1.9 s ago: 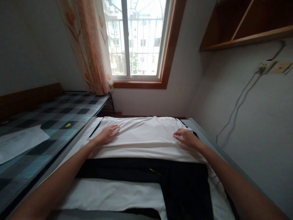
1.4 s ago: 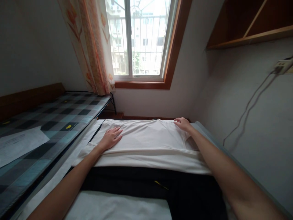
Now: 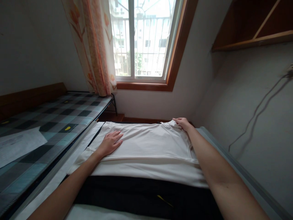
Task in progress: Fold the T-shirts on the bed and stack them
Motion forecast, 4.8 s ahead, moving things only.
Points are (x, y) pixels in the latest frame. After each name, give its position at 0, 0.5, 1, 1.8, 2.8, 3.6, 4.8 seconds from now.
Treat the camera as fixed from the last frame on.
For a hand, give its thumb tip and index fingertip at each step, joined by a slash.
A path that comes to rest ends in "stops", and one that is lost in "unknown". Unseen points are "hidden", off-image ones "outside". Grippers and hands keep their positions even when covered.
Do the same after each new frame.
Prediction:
white T-shirt: (144, 152) (144, 152) (145, 153) (146, 154) (144, 154) (136, 150) (137, 149)
left hand: (122, 141)/(123, 135) (122, 141)/(123, 135) (122, 141)/(123, 135) (122, 141)/(123, 135) (122, 140)/(123, 135) (162, 129)/(162, 126) (162, 122)/(162, 123)
right hand: (173, 119)/(173, 121) (175, 120)/(172, 118) (178, 118)/(175, 115) (174, 137)/(171, 137) (182, 131)/(183, 129) (181, 132)/(181, 130) (191, 128)/(187, 126)

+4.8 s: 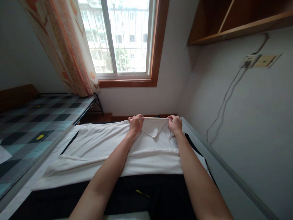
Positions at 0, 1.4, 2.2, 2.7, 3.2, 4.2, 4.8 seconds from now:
white T-shirt: (112, 149) (112, 148) (127, 148) (126, 149) (126, 148) (121, 156) (121, 156)
left hand: (143, 118)/(144, 118) (144, 120)/(144, 120) (115, 124)/(115, 125) (95, 127)/(96, 126) (86, 124)/(87, 125) (61, 147)/(64, 148) (101, 151)/(105, 147)
right hand: (170, 119)/(167, 118) (164, 121)/(162, 120) (165, 121)/(163, 120) (165, 122)/(163, 121) (165, 123)/(163, 121) (179, 140)/(175, 138) (165, 149)/(160, 145)

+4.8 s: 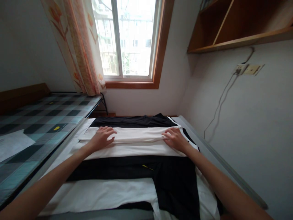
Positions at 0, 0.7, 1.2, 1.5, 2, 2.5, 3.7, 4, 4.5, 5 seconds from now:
white T-shirt: (130, 142) (126, 142) (126, 142) (124, 142) (129, 142) (129, 143) (130, 142) (130, 142) (131, 142) (132, 131)
left hand: (114, 137)/(116, 135) (154, 142)/(152, 141) (153, 139)/(154, 139) (155, 141)/(153, 142) (133, 130)/(132, 130) (132, 128)/(130, 129) (94, 127)/(91, 129) (92, 127)/(90, 127) (89, 127)/(85, 126) (90, 119)/(86, 118)
right hand: (165, 138)/(162, 136) (176, 133)/(180, 136) (178, 134)/(176, 133) (178, 138)/(176, 140) (174, 132)/(177, 128) (177, 131)/(177, 128) (174, 128)/(178, 130) (176, 127)/(178, 127) (176, 126)/(179, 125) (174, 112)/(177, 111)

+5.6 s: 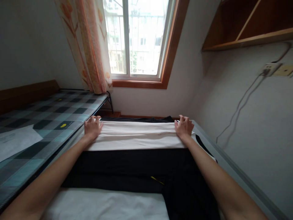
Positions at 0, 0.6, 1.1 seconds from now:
left hand: (102, 123)/(100, 118) (121, 133)/(120, 126) (103, 128)/(101, 125)
right hand: (176, 120)/(179, 116) (164, 129)/(166, 124) (171, 129)/(171, 127)

